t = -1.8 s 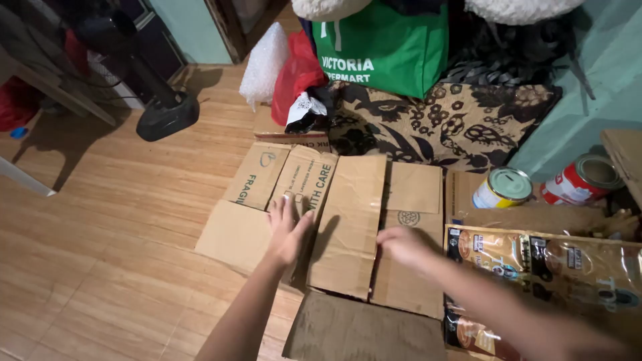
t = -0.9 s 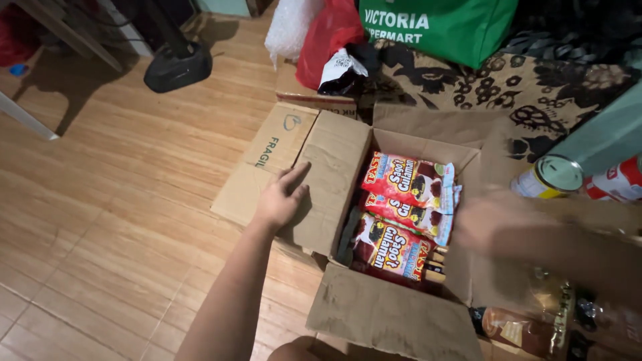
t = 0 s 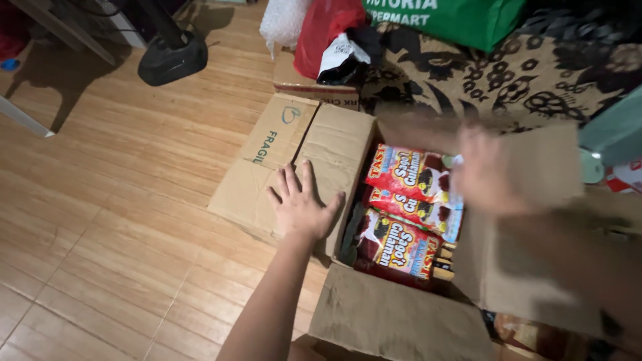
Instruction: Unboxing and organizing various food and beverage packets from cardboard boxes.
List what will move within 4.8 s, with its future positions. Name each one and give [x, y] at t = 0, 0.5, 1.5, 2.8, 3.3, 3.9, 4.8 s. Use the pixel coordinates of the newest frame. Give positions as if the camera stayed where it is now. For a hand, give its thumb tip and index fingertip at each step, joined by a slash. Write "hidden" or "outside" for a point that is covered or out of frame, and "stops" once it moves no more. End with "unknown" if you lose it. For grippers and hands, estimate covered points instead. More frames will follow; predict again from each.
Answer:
red Sago't Gulaman packet: [411, 174] [411, 174] [431, 166] [387, 130] [391, 126] [398, 129] [346, 123]
red Sago't Gulaman packet: [413, 209] [413, 209] [413, 209] [413, 209] [413, 209] [413, 209] [419, 194]
left hand: [342, 195]/[302, 159] [343, 191]/[303, 156] [332, 174]/[297, 156] [361, 177]/[370, 154] [364, 177]/[368, 153] [366, 189]/[374, 164] [311, 156]/[327, 141]
right hand: [457, 169]/[465, 129] [464, 138]/[464, 115] [411, 186]/[419, 161] [403, 162]/[391, 150] [398, 190]/[386, 172] [398, 194]/[398, 193] [413, 195]/[433, 160]

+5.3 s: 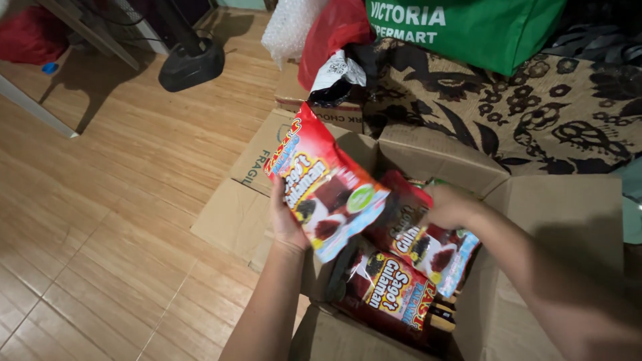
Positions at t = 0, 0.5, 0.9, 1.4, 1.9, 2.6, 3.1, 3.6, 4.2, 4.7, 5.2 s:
red Sago't Gulaman packet: [324, 183] [314, 192] [315, 195] [314, 198] [317, 202] [329, 202] [287, 190] [266, 217] [245, 223] stops
red Sago't Gulaman packet: [423, 236] [516, 153] [483, 143] [469, 154] [428, 163] [370, 185] [326, 156] [296, 257] [262, 270] stops
red Sago't Gulaman packet: [389, 288] [389, 288] [389, 288] [389, 288] [389, 288] [389, 288] [423, 264] [308, 171] stops
small gold coffee sachet: hidden [447, 264] [447, 264] [447, 264] [447, 264] [447, 264] [447, 264] [447, 264] [404, 305] [418, 274] [391, 245]
left hand: [277, 175]/[311, 161] [268, 184]/[299, 167] [270, 185]/[298, 168] [271, 186]/[294, 172] [274, 184]/[299, 170] [287, 187]/[313, 176] [241, 162]/[274, 154] [249, 189]/[253, 180] [413, 263]/[403, 227] [387, 247]/[403, 262] [382, 245]/[381, 241]
right hand: [419, 228]/[426, 205] [513, 142]/[527, 126] [491, 131]/[506, 114] [477, 143]/[493, 121] [447, 150]/[450, 137] [400, 266]/[393, 249] [432, 270]/[435, 254] [329, 161]/[330, 159] [421, 294]/[422, 291] [432, 270]/[434, 266] [440, 224]/[437, 230]

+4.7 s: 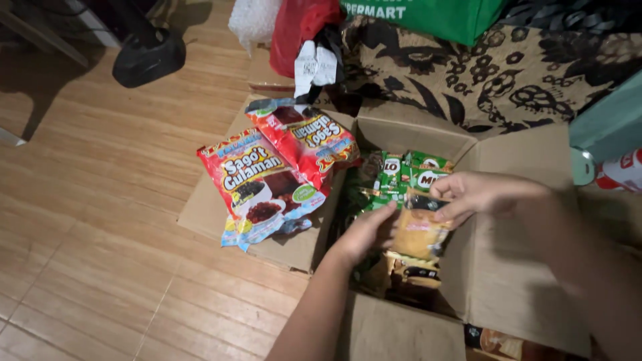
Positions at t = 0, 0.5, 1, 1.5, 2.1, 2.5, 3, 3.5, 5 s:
large gold coffee sachet strips: [507, 344] [507, 344] [507, 344] outside outside [637, 157] stops
small gold coffee sachet: [421, 227] [393, 203] [377, 201] [388, 203] [387, 207] [384, 208] [375, 210] [347, 182] hidden
light green drink sachet: [385, 205] [385, 205] [385, 205] [385, 205] [385, 205] [385, 205] [405, 218] [402, 184] [411, 210]
left hand: [392, 203]/[407, 216] [385, 204]/[383, 201] [380, 213]/[363, 185] [382, 216]/[378, 202] [378, 216]/[373, 205] [378, 216]/[367, 206] [375, 215]/[357, 205] [353, 196]/[341, 191] [392, 177]/[391, 186]
right hand: [436, 219]/[437, 215] [436, 180]/[433, 186] [509, 190]/[512, 187] [640, 285]/[636, 248] outside [493, 146]/[503, 121] [402, 214]/[413, 187] [403, 198]/[411, 183] [394, 185]/[398, 194]

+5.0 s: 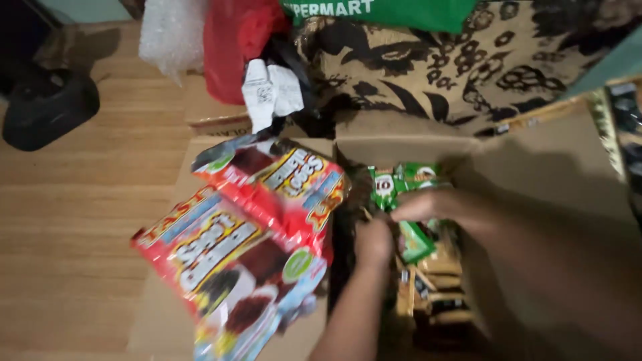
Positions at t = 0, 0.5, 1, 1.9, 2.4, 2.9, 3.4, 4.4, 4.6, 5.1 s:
small gold coffee sachet: hidden hidden [372, 271] [369, 227] [367, 208] [359, 224] [362, 224] [410, 177] [408, 176] [382, 172]
light green drink sachet: [413, 241] [409, 269] [382, 243] [381, 214] [380, 197] [373, 191] [370, 214] [356, 199] [359, 201] [379, 201]
left hand: [386, 214]/[385, 220] [374, 220]/[377, 217] [341, 218]/[358, 222] [369, 224]/[362, 216] [345, 184]/[341, 181] [341, 178]/[348, 176] [352, 180]/[360, 178] [347, 181]/[354, 174] [351, 183]/[357, 176] [371, 192]/[371, 184]
right hand: [389, 220]/[394, 226] [393, 253]/[398, 246] [381, 237]/[391, 228] [391, 238]/[391, 217] [379, 207]/[390, 194] [384, 190]/[387, 183] [366, 215]/[369, 184] [417, 161]/[422, 151] [412, 160]/[417, 148] [385, 176]/[390, 162]

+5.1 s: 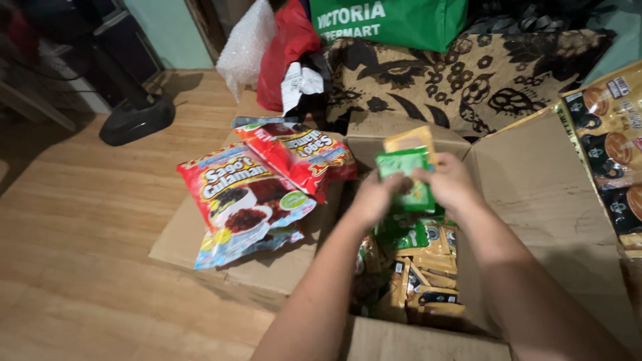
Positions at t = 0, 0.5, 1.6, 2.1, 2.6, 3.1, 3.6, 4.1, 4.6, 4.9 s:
red Sago't Gulaman packet: [243, 199] [225, 192] [226, 172] [228, 166] [211, 178] stops
small gold coffee sachet: [411, 145] [416, 145] [421, 142] [419, 144] [373, 229] [276, 240] stops
light green drink sachet: [406, 180] [408, 175] [411, 173] [412, 176] [358, 199] [285, 209] stops
bunch of green Milo sachets: [390, 195] [390, 195] [390, 195] [390, 195] [390, 195] [390, 195] [381, 182] [385, 183] [374, 172] [381, 173]
left hand: [398, 177]/[400, 175] [323, 132]/[266, 130] [259, 229]/[253, 143] [244, 230]/[248, 146] [316, 176]/[310, 158] [404, 183]/[390, 172] [381, 171]/[364, 167] [385, 176]/[367, 179] [362, 161]/[371, 168] [377, 163]/[365, 166]
right hand: [413, 173]/[420, 164] [417, 165]/[430, 156] [417, 164]/[430, 154] [418, 166]/[429, 159] [369, 181]/[360, 186] [379, 211]/[389, 214] [384, 199]/[389, 205] [411, 201]/[412, 205] [397, 241]/[401, 224] [408, 225]/[407, 213]

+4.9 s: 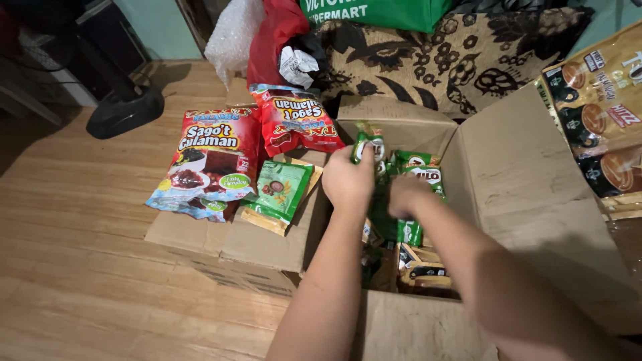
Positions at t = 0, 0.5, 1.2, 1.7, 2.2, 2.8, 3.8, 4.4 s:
bunch of green Milo sachets: [370, 152] [366, 161] [352, 139] [356, 137] [357, 135] [366, 157] [391, 147] [390, 148]
left hand: [367, 146]/[357, 150] [370, 146]/[350, 148] [363, 146]/[341, 139] [367, 143]/[342, 133] [365, 142]/[341, 133] [365, 151]/[357, 151] [378, 147]/[370, 143] [359, 138]/[393, 157]
right hand: [399, 207]/[399, 196] [384, 148]/[381, 145] [362, 195]/[364, 179] [355, 179]/[349, 174] [351, 176]/[346, 172] [424, 131]/[431, 127] [430, 119]/[429, 116] [407, 128]/[391, 132]

